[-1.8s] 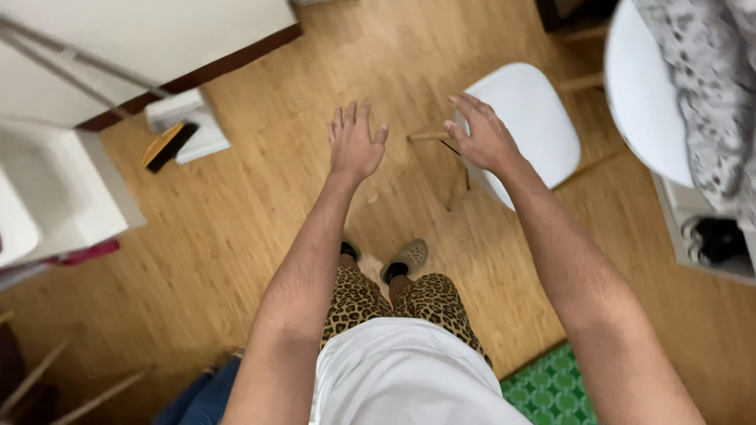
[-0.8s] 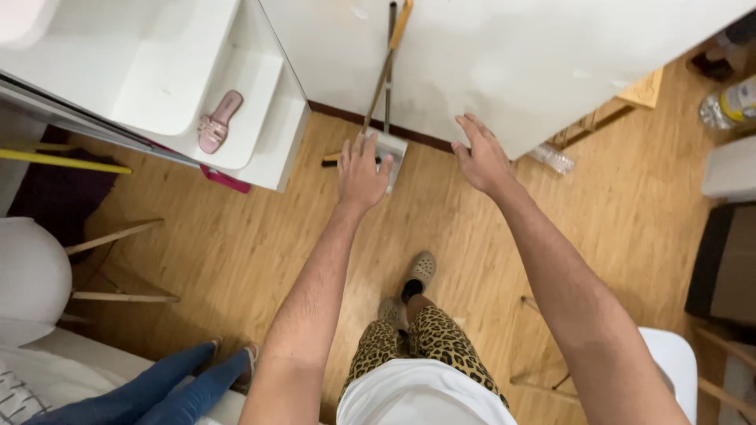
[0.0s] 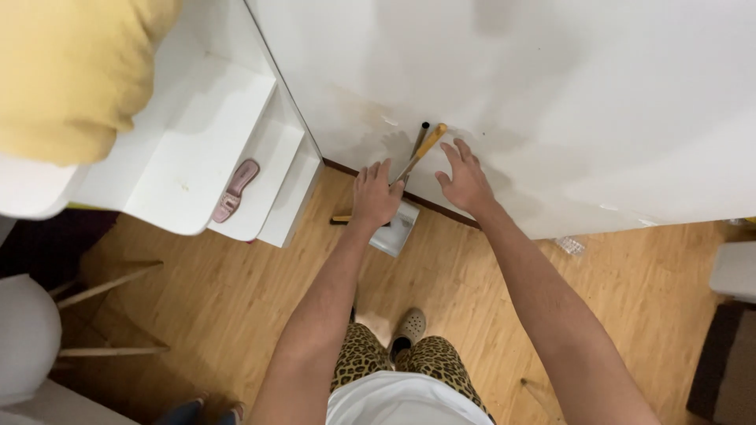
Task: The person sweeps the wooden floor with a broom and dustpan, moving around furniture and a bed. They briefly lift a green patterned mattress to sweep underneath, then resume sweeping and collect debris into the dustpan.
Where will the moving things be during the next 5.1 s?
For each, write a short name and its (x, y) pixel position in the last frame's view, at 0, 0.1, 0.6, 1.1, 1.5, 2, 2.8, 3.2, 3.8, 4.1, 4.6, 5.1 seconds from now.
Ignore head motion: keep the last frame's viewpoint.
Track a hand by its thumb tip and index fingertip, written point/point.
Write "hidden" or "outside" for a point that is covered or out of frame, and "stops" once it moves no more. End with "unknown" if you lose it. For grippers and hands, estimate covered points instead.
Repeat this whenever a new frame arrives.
yellow broom with black bristles and metal handle: (405, 171) (405, 171) (405, 171) (411, 180) (417, 199) (459, 247) outside outside outside outside outside outside
white long-handled dustpan: (396, 227) (396, 227) (396, 227) (392, 224) (384, 218) (415, 235) (479, 374) outside outside outside outside outside
left hand: (401, 183)/(386, 159) (401, 173)/(389, 148) (414, 153)/(408, 129) (406, 162)/(402, 141) (415, 192)/(416, 161) (482, 249)/(485, 235) outside outside outside outside outside outside
right hand: (439, 175)/(445, 143) (438, 168)/(448, 132) (421, 154)/(429, 125) (422, 155)/(424, 140) (428, 176)/(425, 172) (491, 243)/(494, 237) outside outside outside outside outside outside

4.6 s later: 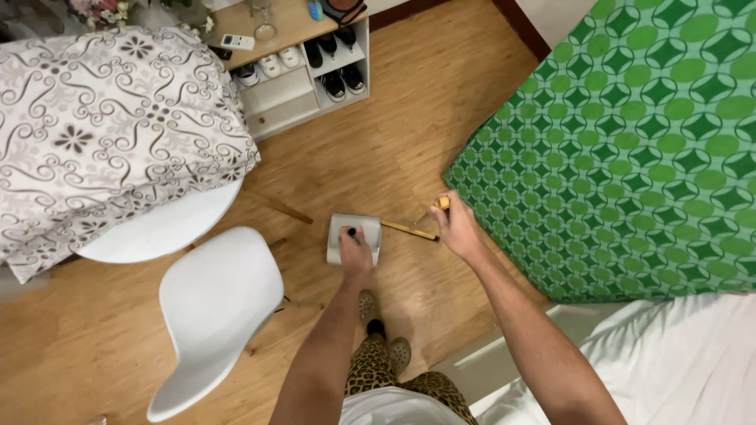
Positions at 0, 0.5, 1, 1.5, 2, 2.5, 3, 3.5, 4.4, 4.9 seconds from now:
yellow broom with black bristles and metal handle: (421, 221) (401, 162) (414, 113) (439, 85) (434, 37) outside outside outside outside outside
left hand: (359, 227)/(352, 228) (363, 218)/(367, 220) (395, 186)/(383, 197) (435, 104)/(444, 104) (441, 74)/(449, 77) (450, 24)/(454, 29) (430, 2)/(434, 5) (422, 24)/(421, 31) (438, 22)/(439, 31) outside
right hand: (433, 208)/(439, 201) (414, 140)/(425, 133) (421, 96)/(427, 86) (460, 58)/(468, 52) (445, 43)/(452, 50) (447, 11)/(445, 20) outside (421, 2)/(424, 2) (440, 0)/(445, 7) outside

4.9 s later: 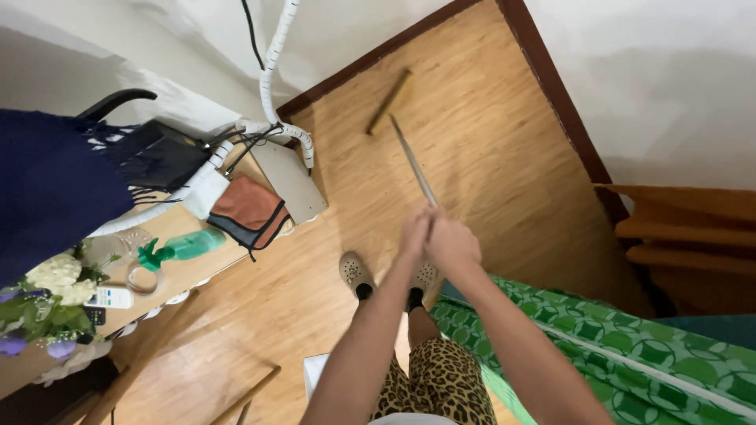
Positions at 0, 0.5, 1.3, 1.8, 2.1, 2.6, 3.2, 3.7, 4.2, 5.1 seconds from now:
yellow broom with black bristles and metal handle: (410, 153) (429, 195) (384, 162) (447, 175) (391, 131) (457, 186) (387, 164) (411, 141) (423, 112) (502, 67)
left hand: (431, 209)/(434, 205) (453, 264)/(456, 268) (419, 214)/(419, 216) (465, 232)/(464, 224) (418, 179)/(415, 173) (477, 245)/(475, 235) (416, 215)/(416, 217) (425, 225)/(424, 228) (452, 175)/(447, 178) (512, 133)/(507, 140)
right hand: (426, 223)/(438, 218) (456, 287)/(460, 264) (427, 235)/(427, 228) (478, 264)/(477, 229) (426, 202)/(429, 190) (487, 284)/(489, 245) (416, 223)/(414, 213) (425, 231)/(431, 217) (455, 179)/(454, 170) (514, 133)/(510, 122)

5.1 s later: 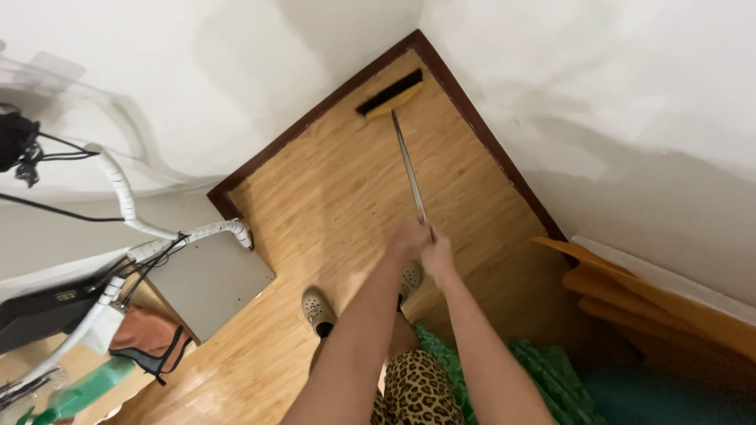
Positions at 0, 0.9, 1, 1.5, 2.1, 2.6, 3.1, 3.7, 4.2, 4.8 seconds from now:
yellow broom with black bristles and metal handle: (408, 162) (422, 158) (433, 188) (421, 229) (370, 261) (320, 289) (292, 336) (305, 352) (395, 309) (345, 194)
left hand: (429, 225)/(428, 229) (436, 220)/(434, 217) (442, 261)/(438, 260) (437, 316)/(429, 307) (434, 316)/(430, 316) (383, 355)/(381, 327) (360, 373)/(360, 365) (350, 385)/(351, 378) (442, 360)/(441, 354) (371, 259)/(374, 247)
right hand: (422, 237)/(420, 221) (433, 231)/(432, 219) (441, 262)/(438, 256) (436, 341)/(443, 312) (448, 348)/(435, 320) (385, 389)/(379, 355) (361, 414)/(353, 385) outside/(357, 404) (440, 411)/(442, 391) (358, 292)/(362, 270)

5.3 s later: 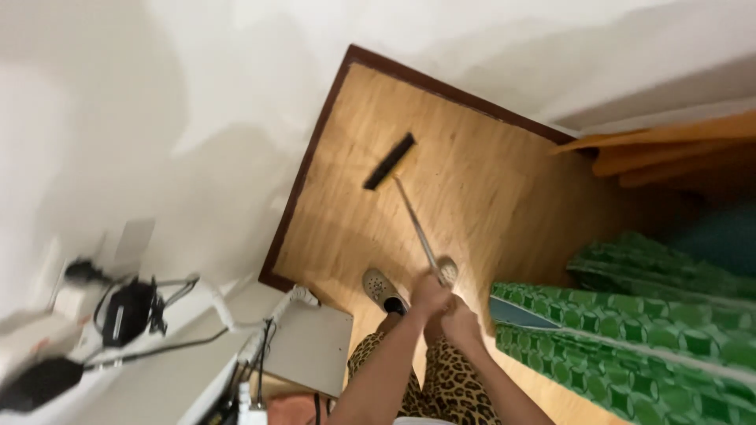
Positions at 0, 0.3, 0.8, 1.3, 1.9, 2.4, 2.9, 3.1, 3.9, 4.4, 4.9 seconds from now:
yellow broom with black bristles and metal handle: (415, 220) (442, 183) (435, 163) (495, 186) (443, 149) (456, 229) (501, 152) (494, 186) (602, 174) (547, 193) (562, 225)
left hand: (450, 285)/(442, 278) (459, 255)/(457, 242) (453, 226)/(445, 220) (477, 260)/(475, 234) (411, 204)/(412, 193) (404, 270)/(402, 272) (447, 194)/(455, 176) (440, 227)/(446, 216) (535, 207)/(530, 203) (474, 208)/(478, 204) (493, 226)/(491, 227)
right hand: (445, 307)/(448, 297) (458, 277)/(460, 258) (466, 250)/(461, 234) (473, 278)/(479, 269) (393, 221)/(406, 216) (390, 279)/(403, 274) (453, 200)/(461, 194) (431, 231)/(438, 227) (548, 204)/(555, 207) (487, 194)/(489, 202) (501, 210)/(505, 222)

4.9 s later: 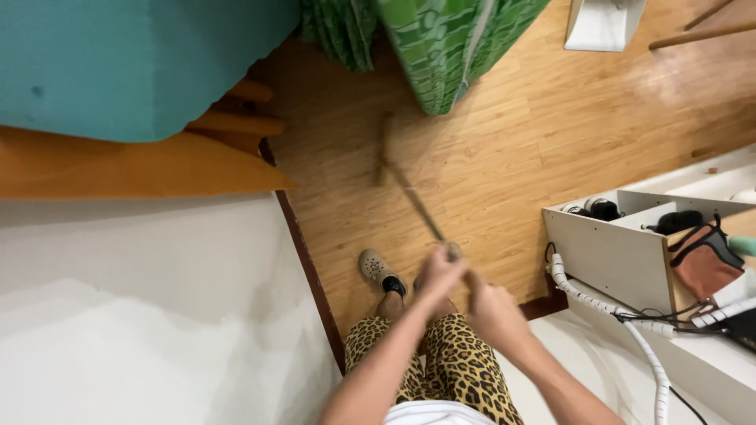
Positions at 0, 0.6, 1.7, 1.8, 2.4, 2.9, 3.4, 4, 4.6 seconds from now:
yellow broom with black bristles and metal handle: (413, 198) (390, 178) (429, 203) (464, 203) (409, 224) (502, 200) (587, 193) (577, 239) (520, 341)
left hand: (465, 263)/(462, 257) (428, 244)/(426, 237) (482, 259)/(478, 251) (517, 260)/(512, 257) (459, 267)/(451, 263) (554, 253)/(547, 251) (603, 262)/(582, 241) (557, 295)/(550, 298) (483, 358)/(484, 343)
right hand: (469, 298)/(466, 273) (435, 262)/(436, 249) (501, 280)/(498, 268) (534, 288)/(530, 276) (479, 294)/(484, 283) (591, 272)/(583, 264) (652, 294)/(646, 271) (570, 301)/(563, 300) (477, 353)/(475, 347)

